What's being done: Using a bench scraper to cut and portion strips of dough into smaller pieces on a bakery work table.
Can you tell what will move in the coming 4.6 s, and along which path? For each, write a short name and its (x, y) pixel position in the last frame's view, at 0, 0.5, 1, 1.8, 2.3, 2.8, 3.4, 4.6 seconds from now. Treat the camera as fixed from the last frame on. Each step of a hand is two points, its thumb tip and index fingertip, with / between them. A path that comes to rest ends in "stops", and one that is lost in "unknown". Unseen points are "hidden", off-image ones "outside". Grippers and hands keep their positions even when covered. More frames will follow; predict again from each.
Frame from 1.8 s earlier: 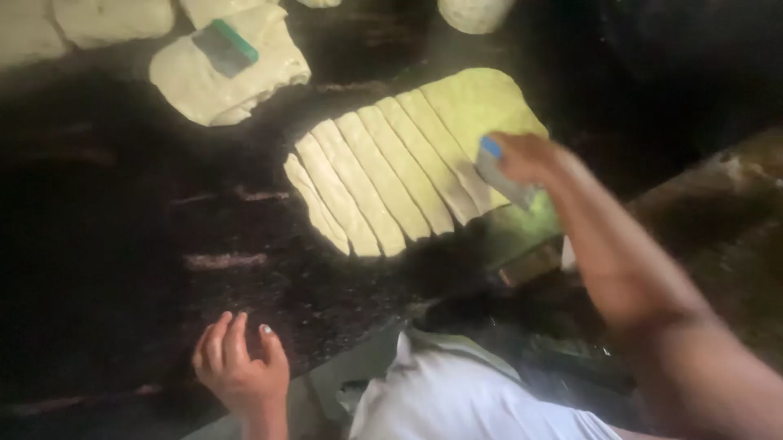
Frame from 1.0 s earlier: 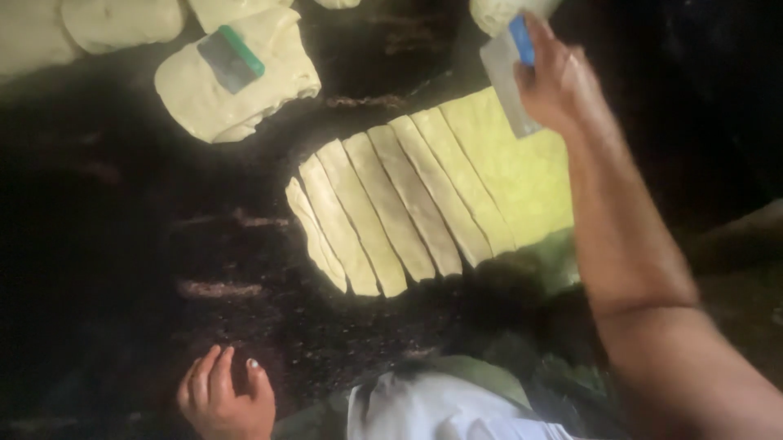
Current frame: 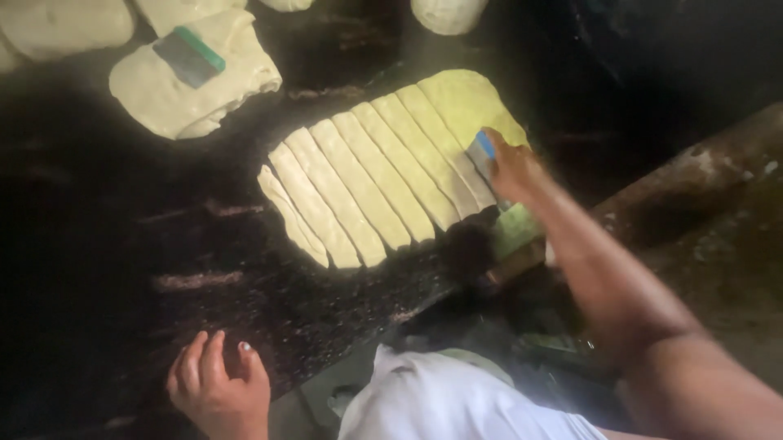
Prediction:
blue-handled bench scraper: (487, 165) (514, 71) (509, 121) (552, 117) (536, 44) (521, 90) (518, 131) (592, 178)
left hand: (239, 347)/(222, 338) (236, 354)/(215, 347) (240, 359)/(223, 354) (238, 349)/(222, 339) (237, 350)/(215, 344) (249, 344)/(227, 339) (253, 335)/(235, 327) (251, 320)/(232, 309)
right hand: (494, 165)/(491, 128) (524, 65)/(528, 13) (496, 113)/(488, 96) (558, 111)/(569, 65) (543, 39)/outside (515, 79)/(507, 60) (522, 129)/(516, 97) (604, 169)/(615, 155)

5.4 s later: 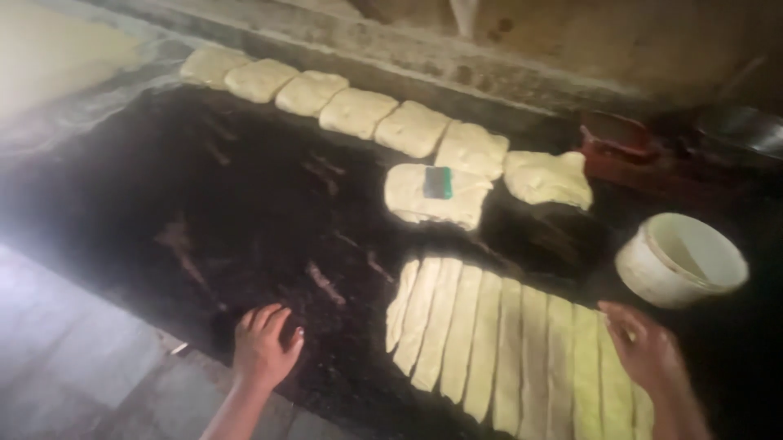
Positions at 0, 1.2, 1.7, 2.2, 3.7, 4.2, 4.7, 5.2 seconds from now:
worn black baking tray: hidden hidden hidden hidden (157, 266) (266, 302) (297, 286) (319, 263)
left hand: (298, 330)/(286, 309) (297, 300)/(283, 297) unknown

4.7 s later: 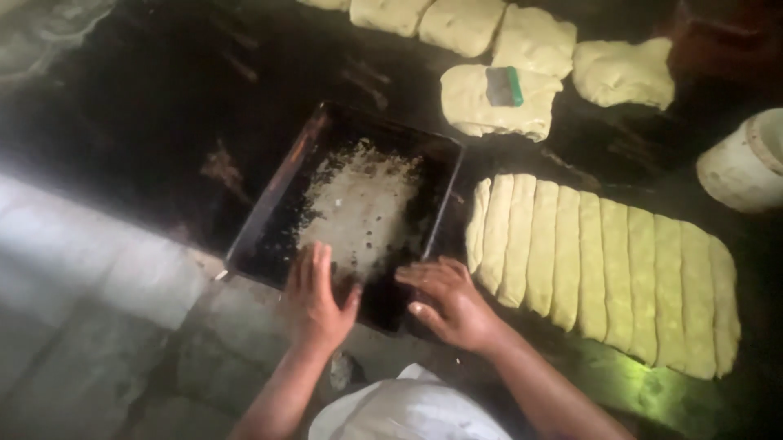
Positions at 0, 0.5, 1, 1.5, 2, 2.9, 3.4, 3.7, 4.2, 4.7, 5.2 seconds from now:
worn black baking tray: (351, 214) (372, 185) (382, 198) stops
long dough strip: (697, 302) (697, 302) (697, 302) (697, 302) (671, 304) (636, 402) (622, 364) (631, 369) (665, 390) (686, 384) (673, 388)
left hand: (357, 287)/(324, 246) (374, 269)/(351, 222) (382, 264)/(364, 221) (394, 256)/(377, 224) (614, 366)/(625, 327) (607, 370)/(597, 368) (527, 311)/(522, 316) (543, 323)/(539, 327) (582, 365)/(571, 366) (610, 363)/(604, 362) (596, 361)/(593, 362)
right hand: (413, 305)/(403, 276) (463, 285)/(460, 249) (597, 284)/(595, 271) (713, 272)/(712, 265) (696, 254)/(704, 241) outside/(758, 428) outside outside outside outside (726, 417)/(737, 392)

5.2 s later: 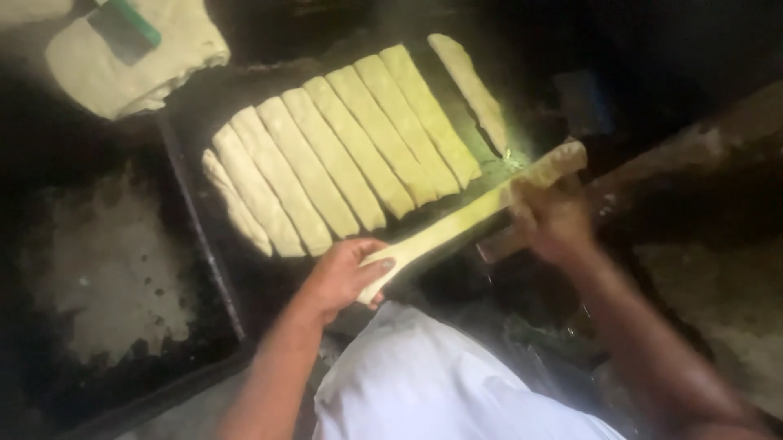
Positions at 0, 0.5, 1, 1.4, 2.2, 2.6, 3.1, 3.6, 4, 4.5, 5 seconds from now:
blue-handled bench scraper: (584, 103) (584, 103) (584, 103) (584, 103) (584, 103) (584, 103) (603, 105) (387, 271) (373, 260) (440, 229) (503, 191)
long dough strip: (471, 215) (463, 214) (461, 217) (448, 225) (435, 225) (465, 219) (465, 219) (465, 219) (465, 219) (465, 219) hidden
left hand: (392, 261)/(396, 255) (384, 265)/(377, 244) (370, 267)/(361, 239) (338, 262)/(340, 244) (315, 261)/(311, 241) (332, 279)/(322, 261) (338, 290)/(316, 274) (335, 290)/(325, 277) (325, 287)/(318, 277) (315, 287)/(309, 274) (320, 275)/(314, 263)
right hand: (515, 206)/(515, 177) (478, 225)/(479, 205) (440, 254)/(441, 223) (393, 287)/(395, 248) (355, 296)/(345, 278) (564, 126)/(580, 104) (582, 132)/(593, 104) (392, 273)/(386, 228) (390, 269)/(398, 244) (457, 229)/(463, 205) (520, 190)/(528, 174)

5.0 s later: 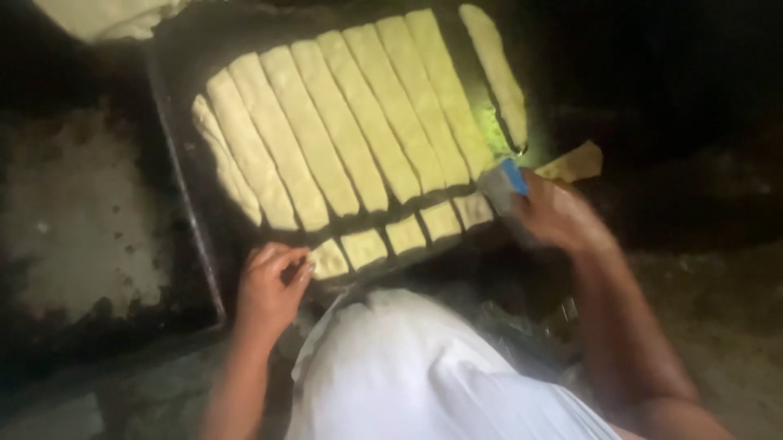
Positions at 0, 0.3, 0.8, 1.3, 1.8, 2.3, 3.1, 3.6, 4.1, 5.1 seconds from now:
blue-handled bench scraper: (505, 193) (542, 181) (603, 169) (609, 118) (399, 114) stops
small dough piece: (327, 259) (327, 259) (327, 259) (325, 268) (344, 274) (282, 293) (196, 302) (317, 299) (362, 297) (327, 307)
left hand: (314, 262)/(308, 249) (317, 261)/(311, 249) (316, 264)/(309, 253) (320, 278)/(308, 265) (331, 298)/(316, 285) (286, 303)/(282, 281) (183, 297)/(184, 286) (299, 290)/(285, 260) (352, 295)/(359, 278) (335, 314)/(338, 289)
right hand: (523, 193)/(533, 178) (562, 180)/(572, 177) (616, 167)/(625, 150) (618, 112)/(630, 81) (379, 263)/(358, 236) (303, 322)/(292, 307) (314, 306)/(313, 302) (330, 289)/(333, 273) (371, 294)/(369, 277) (345, 310)/(339, 307)

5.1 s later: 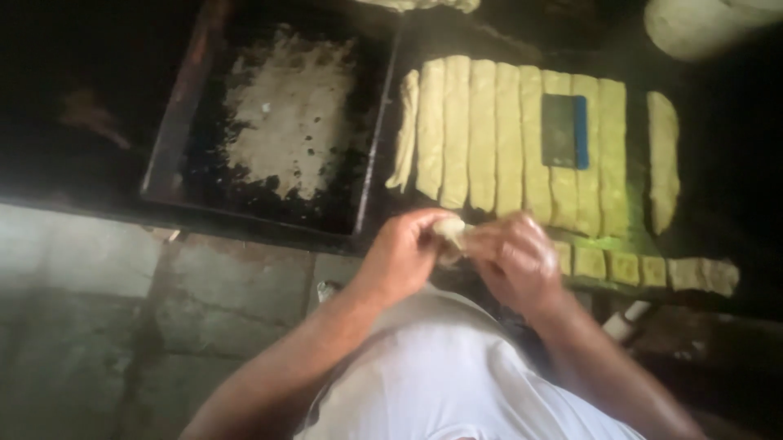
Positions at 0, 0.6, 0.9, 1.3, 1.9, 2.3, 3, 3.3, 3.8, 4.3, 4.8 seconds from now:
small dough piece: (450, 233) (365, 216) (348, 206) (333, 214) (338, 212) (342, 220) stops
small dough piece: (480, 234) (480, 234) (480, 234) (480, 234) (480, 234) (441, 244) (331, 181) (392, 198) (424, 204) (456, 213) (437, 206)
left hand: (449, 245)/(458, 228) (369, 218)/(356, 183) (297, 199)/(290, 157) (333, 212)/(337, 203) (346, 213)/(349, 201) (429, 243)/(424, 224) (324, 186)/(322, 166) (378, 206)/(383, 195) (418, 196)/(432, 195) (456, 230)/(438, 228) (435, 213)/(442, 193)
right hand: (463, 243)/(466, 233) (384, 222)/(369, 194) (370, 211)/(363, 197) (423, 199)/(418, 176) (494, 229)/(495, 217) (455, 242)/(455, 235) (373, 226)/(369, 225) (402, 199)/(403, 176) (434, 237)/(434, 201) (463, 219)/(457, 196) (455, 225)/(455, 214)

